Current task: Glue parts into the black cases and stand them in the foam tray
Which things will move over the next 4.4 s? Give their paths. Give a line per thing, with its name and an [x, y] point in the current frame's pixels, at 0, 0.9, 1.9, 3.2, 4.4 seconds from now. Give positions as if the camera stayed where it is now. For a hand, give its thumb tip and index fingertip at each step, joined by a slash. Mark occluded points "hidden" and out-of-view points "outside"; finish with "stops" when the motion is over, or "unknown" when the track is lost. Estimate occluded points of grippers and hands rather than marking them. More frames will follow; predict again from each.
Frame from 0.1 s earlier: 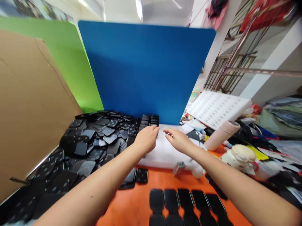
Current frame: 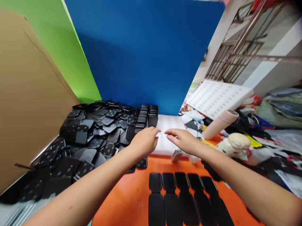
black hinged case: [156, 198] [143, 219] [137, 159] [154, 122] [155, 126]
black hinged case: [171, 198] [174, 206] [155, 121] [153, 129] hidden
black hinged case: [186, 197] [186, 197] [186, 197] [186, 197] [182, 212]
left hand: [156, 141]/[160, 135] outside/[157, 207] [135, 163]/[141, 163] [150, 121]/[155, 116] [175, 202]/[183, 189]
right hand: [168, 138]/[164, 136] [174, 220]/[168, 218] [157, 121]/[156, 121] [158, 120]/[158, 123] [185, 223]/[186, 199]

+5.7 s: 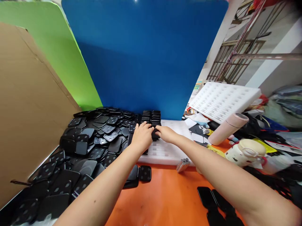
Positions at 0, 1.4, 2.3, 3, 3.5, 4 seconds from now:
black hinged case: [211, 206] [145, 166] [154, 126] [156, 135] stops
black hinged case: [226, 207] [175, 147] [156, 136] [155, 143] hidden hidden
left hand: [149, 133]/[155, 129] [145, 176]/[147, 167] [150, 131]/[152, 126] [149, 135]/[156, 130] [151, 156]/[158, 150] outside/[168, 216]
right hand: [157, 133]/[156, 132] [184, 142]/[179, 142] [162, 130]/[158, 130] [158, 132]/[157, 135] [163, 146]/[161, 141] outside

